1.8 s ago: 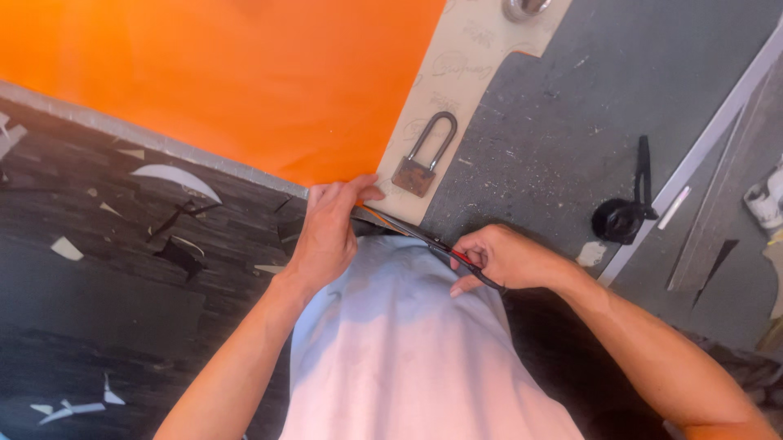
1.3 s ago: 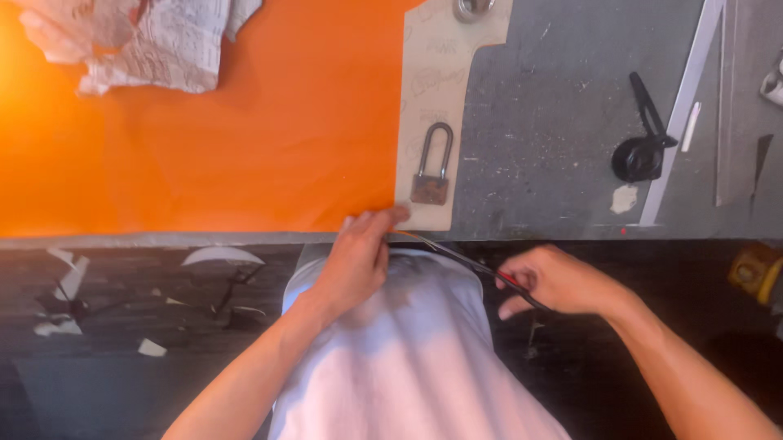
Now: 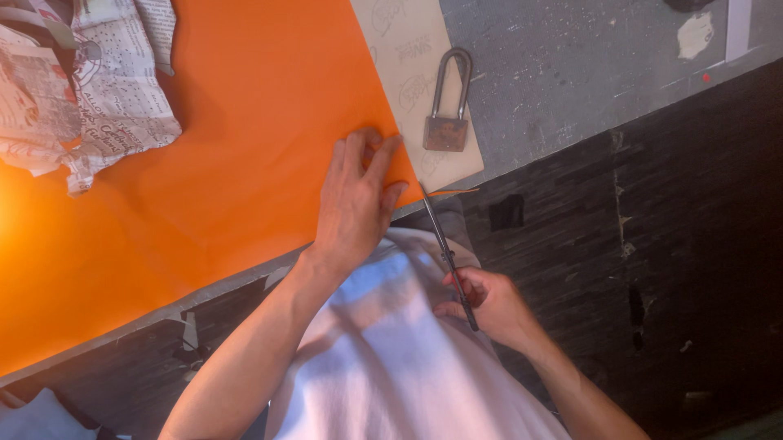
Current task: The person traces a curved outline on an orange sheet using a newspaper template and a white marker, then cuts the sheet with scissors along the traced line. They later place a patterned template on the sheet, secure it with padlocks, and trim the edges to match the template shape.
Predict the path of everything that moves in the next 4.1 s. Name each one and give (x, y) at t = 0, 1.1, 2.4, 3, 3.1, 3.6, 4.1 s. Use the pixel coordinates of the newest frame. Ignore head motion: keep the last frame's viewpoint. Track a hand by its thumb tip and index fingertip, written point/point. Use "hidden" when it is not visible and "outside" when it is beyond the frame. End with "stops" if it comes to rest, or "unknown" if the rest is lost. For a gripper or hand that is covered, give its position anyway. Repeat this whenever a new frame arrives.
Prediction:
scissors with red and black handles: (448, 254) (431, 206) (407, 136) (395, 101) (394, 96) (382, 68) (381, 41)
large orange sheet: (232, 171) (232, 144) (228, 121) (223, 124) (228, 122) (227, 108) (222, 81)
left hand: (400, 191)/(396, 139) (398, 187)/(383, 179) (390, 189)/(382, 180) (396, 199)/(382, 170) (396, 199)/(382, 173) (379, 194)/(373, 190) (340, 190)/(334, 179)
right hand: (438, 315)/(446, 292) (420, 264)/(429, 246) (397, 200)/(407, 189) (380, 163)/(393, 159) (381, 161)/(393, 156) (368, 132)/(380, 133) (368, 119)/(382, 116)

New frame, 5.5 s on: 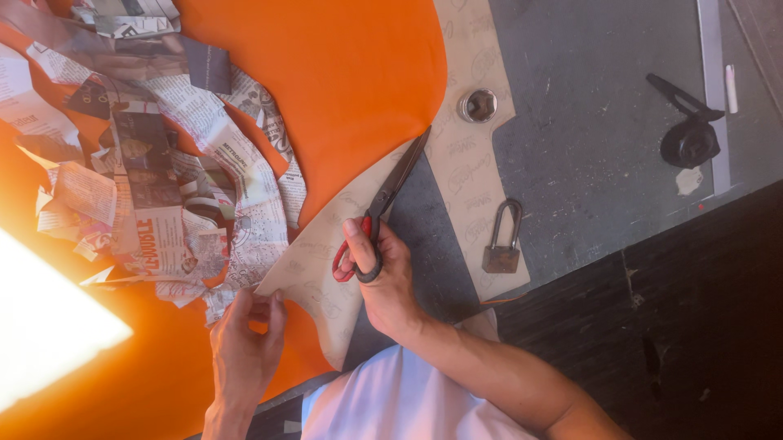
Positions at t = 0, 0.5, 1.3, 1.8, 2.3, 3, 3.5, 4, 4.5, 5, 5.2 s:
scissors with red and black handles: (382, 203) (394, 198) (415, 183) (434, 166) (443, 114) (440, 148) (439, 172) (446, 151) (447, 130) (448, 109) (444, 97)
large orange sheet: (312, 153) (318, 156) (319, 152) (313, 144) (319, 160) (319, 160) (308, 170) stops
left hand: (280, 299)/(269, 307) (273, 297)/(265, 303) (274, 297)/(264, 304) (273, 296)/(263, 304) (463, 169)/(455, 120) (469, 117)/(454, 99) (414, 153)/(390, 150) stops
right hand: (352, 224)/(350, 241) (365, 216)/(361, 229) (390, 210)/(390, 216) (411, 205)/(414, 209) (409, 220)/(416, 221) (415, 229)/(417, 225) (422, 217)/(430, 220) (434, 198)/(442, 201) (437, 173)/(451, 179) (439, 151)/(456, 159) (438, 140)/(457, 150)

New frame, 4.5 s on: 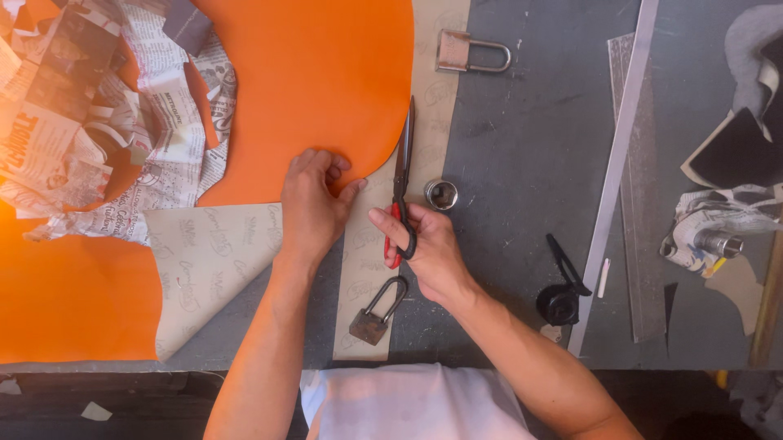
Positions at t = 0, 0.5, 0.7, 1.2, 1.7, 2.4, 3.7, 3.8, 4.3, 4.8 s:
scissors with red and black handles: (401, 183) (412, 168) (413, 157) (415, 141) (418, 120) (421, 87) (436, 18) (440, 14) outside outside
large orange sheet: (263, 147) (260, 147) (261, 147) (258, 145) (259, 141) (246, 106) (231, 20) (229, 21) (223, 13) (225, 7)
left hand: (362, 186)/(343, 170) (361, 187)/(344, 169) (360, 188)/(343, 171) (360, 187)/(342, 169) (359, 185)/(340, 166) (336, 83)/(337, 77) outside outside outside outside
right hand: (375, 215)/(383, 226) (387, 199)/(397, 211) (392, 190)/(401, 204) (396, 174)/(407, 193) (400, 150)/(412, 173) (404, 126)/(414, 141) (440, 67)/(445, 72) (444, 63)/(448, 68) (436, 44)/(441, 48) (438, 29)/(447, 29)

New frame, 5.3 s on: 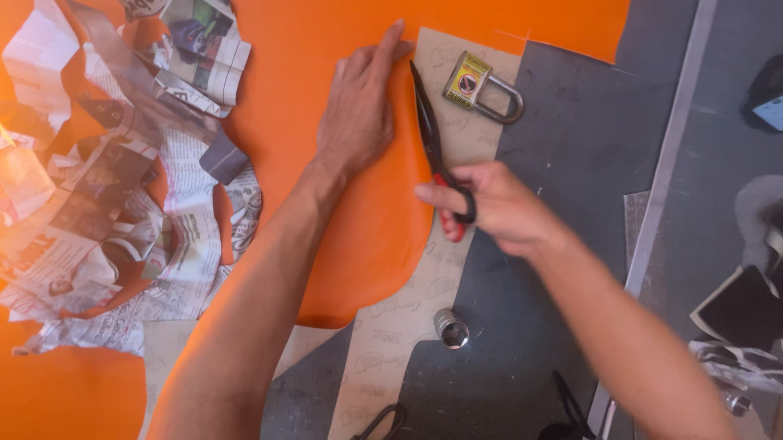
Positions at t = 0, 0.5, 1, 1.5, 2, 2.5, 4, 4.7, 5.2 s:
scissors with red and black handles: (433, 149) (411, 155) (412, 148) (412, 120) (439, 111) (635, 56) (568, 12) (520, 5) (505, 3)
large orange sheet: (281, 159) (278, 163) (276, 159) (274, 152) (268, 138) (334, 115) stops
left hand: (377, 97)/(395, 24) (369, 98)/(376, 20) (370, 92)/(379, 13) (366, 88)/(377, 6) (372, 52)/outside (507, 74)/(514, 1) (496, 93)/(494, 26) (494, 93)/(493, 27) (495, 99)/(496, 33)
right hand: (423, 192)/(436, 206) (379, 184)/(391, 207) (368, 182)/(386, 196) (370, 150)/(387, 167) (416, 164)/(426, 173) (651, 116)/(652, 92) (601, 75)/(605, 44) (559, 69)/(567, 35) (540, 68)/(547, 36)

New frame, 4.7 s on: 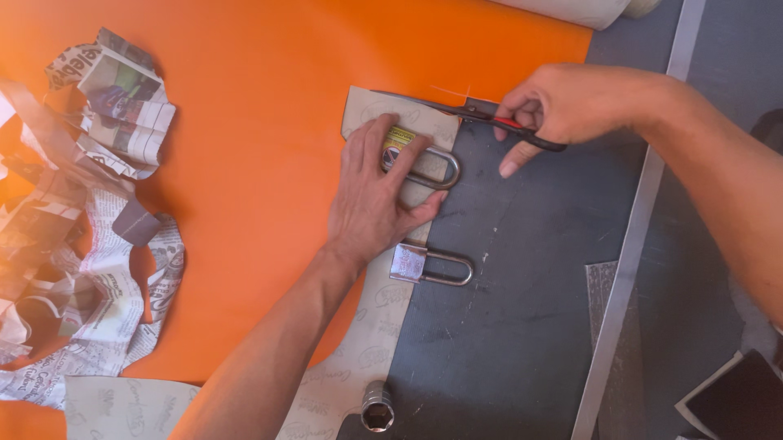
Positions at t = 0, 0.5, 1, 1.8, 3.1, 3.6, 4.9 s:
scissors with red and black handles: (471, 115) (455, 114) (464, 111) (645, 406) (675, 424) stops
padlock with yellow label: (417, 158) (417, 158) (417, 158) (531, 274) (580, 337) stops
left hand: (441, 198)/(428, 142) (443, 204)/(432, 147) (451, 209)/(442, 152) (538, 297)/(535, 250) outside outside/(375, 430) outside/(471, 424)
right hand: (504, 177)/(514, 143) (484, 176)/(495, 145) (495, 177)/(500, 144) outside (730, 403)/(744, 370) outside outside

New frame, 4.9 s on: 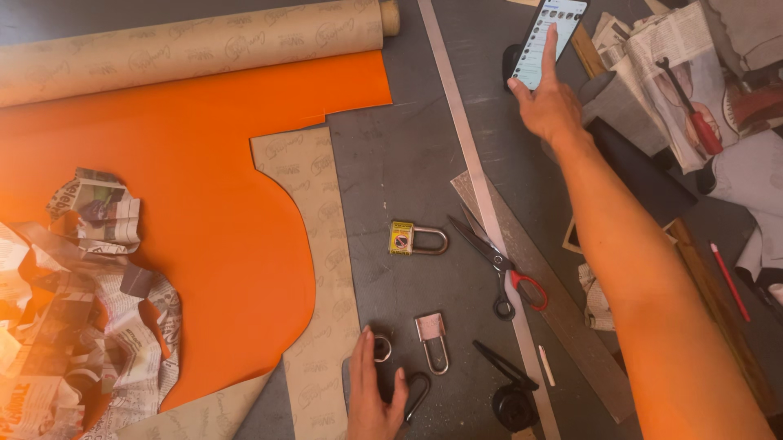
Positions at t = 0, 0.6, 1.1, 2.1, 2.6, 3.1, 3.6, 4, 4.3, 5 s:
beige patterned template: (333, 287) (330, 286) (335, 296) (330, 300) (334, 290) (336, 296) (331, 304) (333, 300) (334, 297) (336, 288)
rusty long-shackle padlock: (412, 401) (403, 423) stops
left hand: (398, 369)/(368, 334) (353, 434)/(343, 412) outside outside outside outside outside outside outside outside
right hand: (513, 85)/(558, 28) (375, 338)/(372, 295) (382, 407)/(395, 394) (414, 409)/(415, 403) (508, 255)/(509, 247) (505, 144)/(530, 115) (501, 126)/(535, 99) (500, 124)/(532, 97) (501, 124)/(533, 97) (490, 131)/(516, 102)

